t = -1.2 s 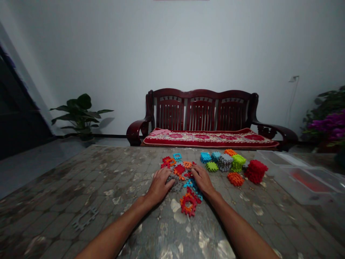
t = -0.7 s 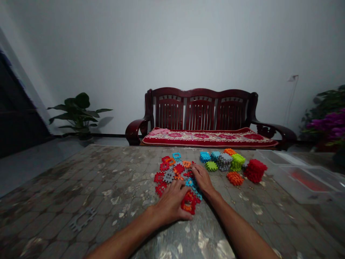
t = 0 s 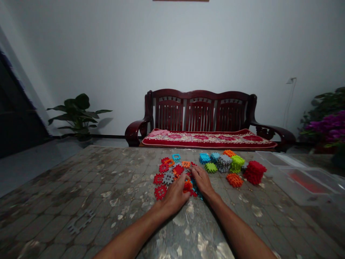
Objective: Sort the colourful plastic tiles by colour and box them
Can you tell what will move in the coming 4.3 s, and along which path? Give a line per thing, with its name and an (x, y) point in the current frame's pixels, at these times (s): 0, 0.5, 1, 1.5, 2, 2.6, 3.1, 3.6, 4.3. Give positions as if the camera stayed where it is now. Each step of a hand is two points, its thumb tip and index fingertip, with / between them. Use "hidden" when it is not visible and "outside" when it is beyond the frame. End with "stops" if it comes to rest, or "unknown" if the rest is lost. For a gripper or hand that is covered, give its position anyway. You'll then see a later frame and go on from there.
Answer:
red open-frame tile: hidden hidden hidden (190, 173) (192, 174) (209, 156) (258, 158) (256, 164) (257, 165)
left hand: (186, 192)/(190, 182) (164, 169)/(164, 162) (151, 175)/(151, 170) stops
right hand: (192, 168)/(188, 169) (191, 170)/(188, 170) (181, 194)/(181, 182) (184, 196)/(180, 185) (192, 179)/(192, 170) (209, 162)/(211, 155) (256, 162)/(263, 157) (258, 165)/(263, 160) (188, 174)/(179, 166)

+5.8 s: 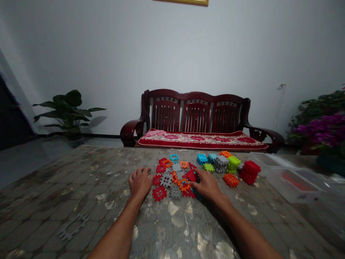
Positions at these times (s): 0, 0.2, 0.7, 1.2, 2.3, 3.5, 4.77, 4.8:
solid red square tile: (191, 176) (192, 175) (209, 159) (252, 159) (253, 164) stops
right hand: (193, 182)/(193, 171) (194, 181)/(193, 171) (211, 164)/(213, 154) (254, 161)/(259, 154) (182, 193)/(177, 190) (160, 196)/(160, 199) (153, 204)/(158, 194) (154, 204)/(158, 194)

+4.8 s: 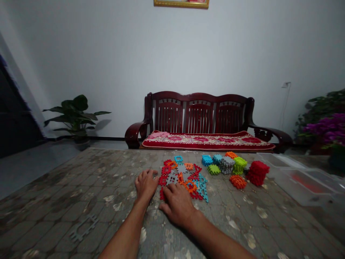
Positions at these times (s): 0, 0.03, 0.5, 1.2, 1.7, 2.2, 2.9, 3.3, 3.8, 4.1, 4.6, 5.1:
red square cutout tile: (163, 194) (163, 194) (163, 193) (190, 176) (189, 176) (195, 166) (261, 162) stops
left hand: (155, 177)/(155, 173) (155, 177)/(155, 173) (155, 178)/(155, 174) (155, 178)/(156, 174) (155, 178)/(156, 174) (155, 176)/(155, 173) (155, 176)/(155, 173) (155, 176)/(155, 173) (157, 175)/(158, 174) (163, 181)/(161, 176) (163, 183)/(161, 178) (161, 189)/(160, 178)
right hand: (160, 207)/(164, 196) (160, 206)/(164, 196) (166, 199)/(164, 200) (198, 172)/(194, 170) (193, 180)/(190, 170) (197, 168)/(197, 162) (262, 163)/(270, 160) (259, 164)/(269, 161) (218, 176)/(215, 171) (191, 187)/(193, 175) stops

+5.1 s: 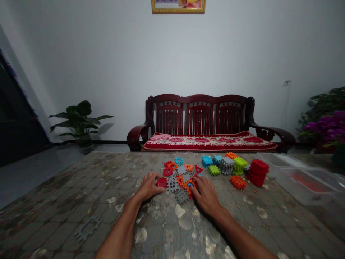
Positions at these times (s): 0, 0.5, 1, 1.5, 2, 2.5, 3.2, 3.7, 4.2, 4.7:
red window tile: (162, 183) (158, 173) (185, 190) (183, 190) (182, 190) (203, 178) (208, 179) (211, 170) (261, 158) (261, 162)
left hand: (162, 190)/(161, 179) (161, 174)/(161, 172) (167, 177)/(168, 172) (158, 177)/(160, 174) stops
right hand: (193, 187)/(192, 178) (196, 184)/(193, 178) (195, 187)/(191, 177) (184, 198)/(184, 182) (189, 195)/(183, 182) (210, 180)/(205, 171) (209, 183)/(210, 175) (213, 174)/(213, 164) (261, 160)/(266, 150) (264, 165)/(268, 155)

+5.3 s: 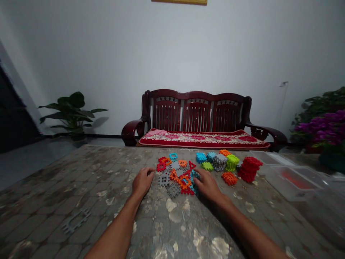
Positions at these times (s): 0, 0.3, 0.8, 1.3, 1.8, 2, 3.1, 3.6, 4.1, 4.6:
grey window tile: (164, 180) (165, 180) (161, 177) (156, 173) hidden hidden hidden hidden (153, 172) (153, 172)
red square cutout tile: hidden hidden hidden hidden hidden hidden (168, 175) (169, 174) (175, 178) (176, 184)
grey square tile: (174, 190) (174, 190) (174, 190) (164, 190) (166, 187) stops
left hand: (152, 173)/(155, 171) (161, 175)/(161, 172) (165, 184)/(164, 173) (159, 177)/(159, 166) (166, 178)/(164, 172) (168, 181)/(165, 173) (167, 177)/(162, 174) (167, 178)/(163, 176) (166, 179)/(174, 175) (159, 180)/(167, 173)
right hand: (196, 179)/(193, 170) (187, 179)/(189, 170) (191, 180)/(187, 173) (193, 180)/(188, 174) (193, 177)/(190, 173) (192, 178)/(189, 174) (191, 178)/(187, 174) (192, 179)/(187, 175) (191, 177)/(188, 173) (181, 188)/(180, 175)

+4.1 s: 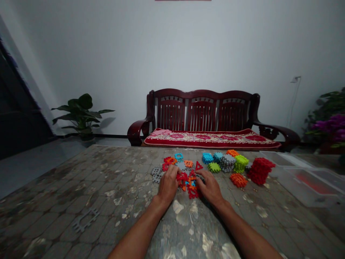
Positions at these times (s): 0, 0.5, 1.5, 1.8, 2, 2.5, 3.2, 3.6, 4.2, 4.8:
red square cutout tile: (182, 178) (182, 185) (226, 154) (263, 151) (270, 155) (265, 158) (264, 160) stops
left hand: (172, 179)/(180, 176) (166, 180)/(173, 173) (157, 172)/(155, 166) (157, 172)/(154, 166) (157, 172)/(154, 166) (158, 172)/(154, 166) (157, 171)/(154, 165) (157, 172)/(154, 166) (158, 173)/(157, 167) (162, 174)/(163, 166)
right hand: (198, 178)/(194, 173) (188, 189)/(186, 176) (226, 157)/(229, 149) (259, 153)/(265, 147) (270, 160)/(275, 151) (266, 161)/(266, 155) (266, 160)/(269, 153) (258, 163)/(266, 153) (252, 163)/(251, 155) (194, 180)/(192, 172)

